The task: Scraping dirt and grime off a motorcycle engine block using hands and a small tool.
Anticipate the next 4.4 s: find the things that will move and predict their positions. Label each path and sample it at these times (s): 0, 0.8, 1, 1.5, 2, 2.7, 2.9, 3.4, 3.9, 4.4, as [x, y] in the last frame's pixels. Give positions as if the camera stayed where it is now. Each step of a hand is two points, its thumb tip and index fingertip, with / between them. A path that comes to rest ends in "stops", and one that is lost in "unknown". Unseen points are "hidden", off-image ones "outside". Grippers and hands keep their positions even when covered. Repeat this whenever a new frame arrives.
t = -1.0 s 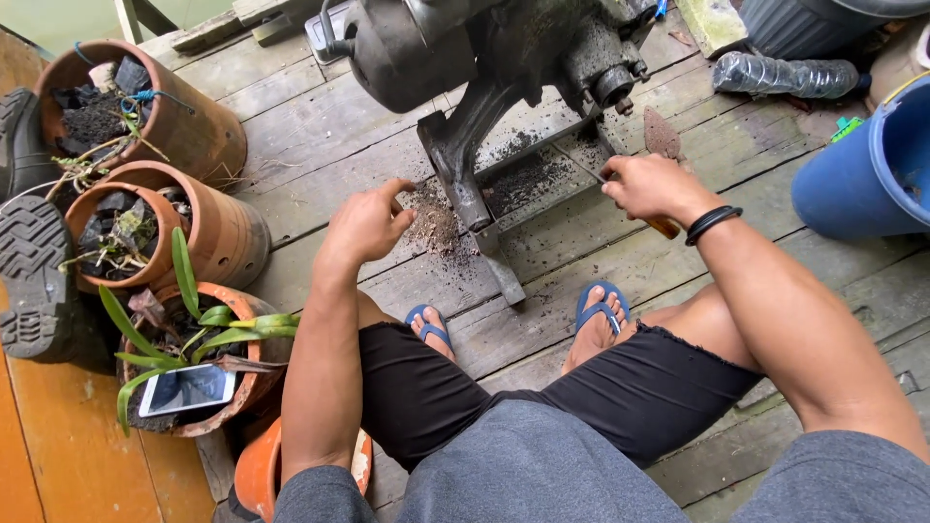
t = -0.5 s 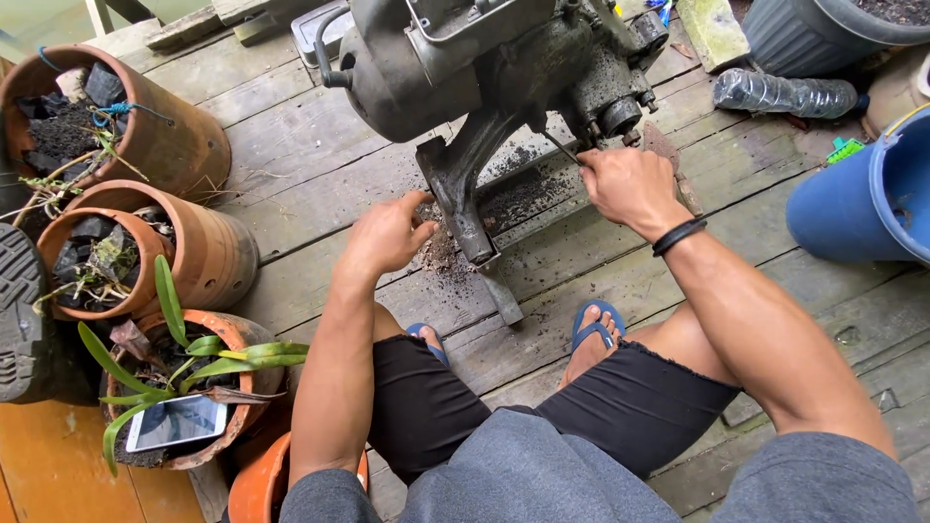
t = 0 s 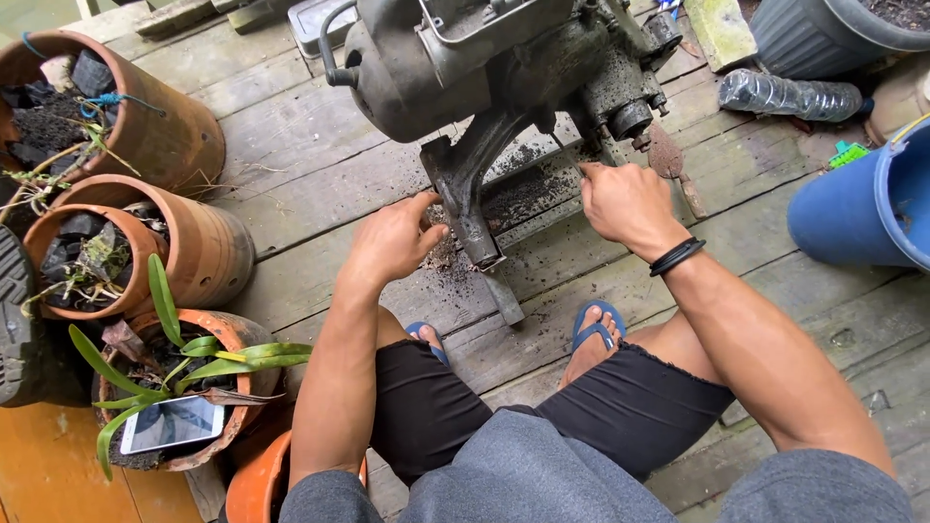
screwdriver with orange handle: [597, 183] [587, 187] [597, 196] [573, 201] [637, 147] [663, 111] [644, 124] [584, 188] [588, 178] [590, 191]
left hand: [442, 231]/[440, 205] [448, 233]/[445, 204] [445, 230]/[445, 203] [488, 224]/[489, 199] [472, 189]/[469, 172] [449, 182]/[440, 171] [450, 183]/[441, 172] [460, 191]/[460, 179] stops
right hand: [587, 184]/[582, 176] [574, 179]/[567, 174] [591, 191]/[588, 178] [567, 199]/[567, 174] [609, 130]/[596, 131] [602, 126]/[596, 102] [592, 137]/[588, 108] [569, 187]/[563, 164] [581, 175]/[572, 158] [579, 192]/[572, 173]

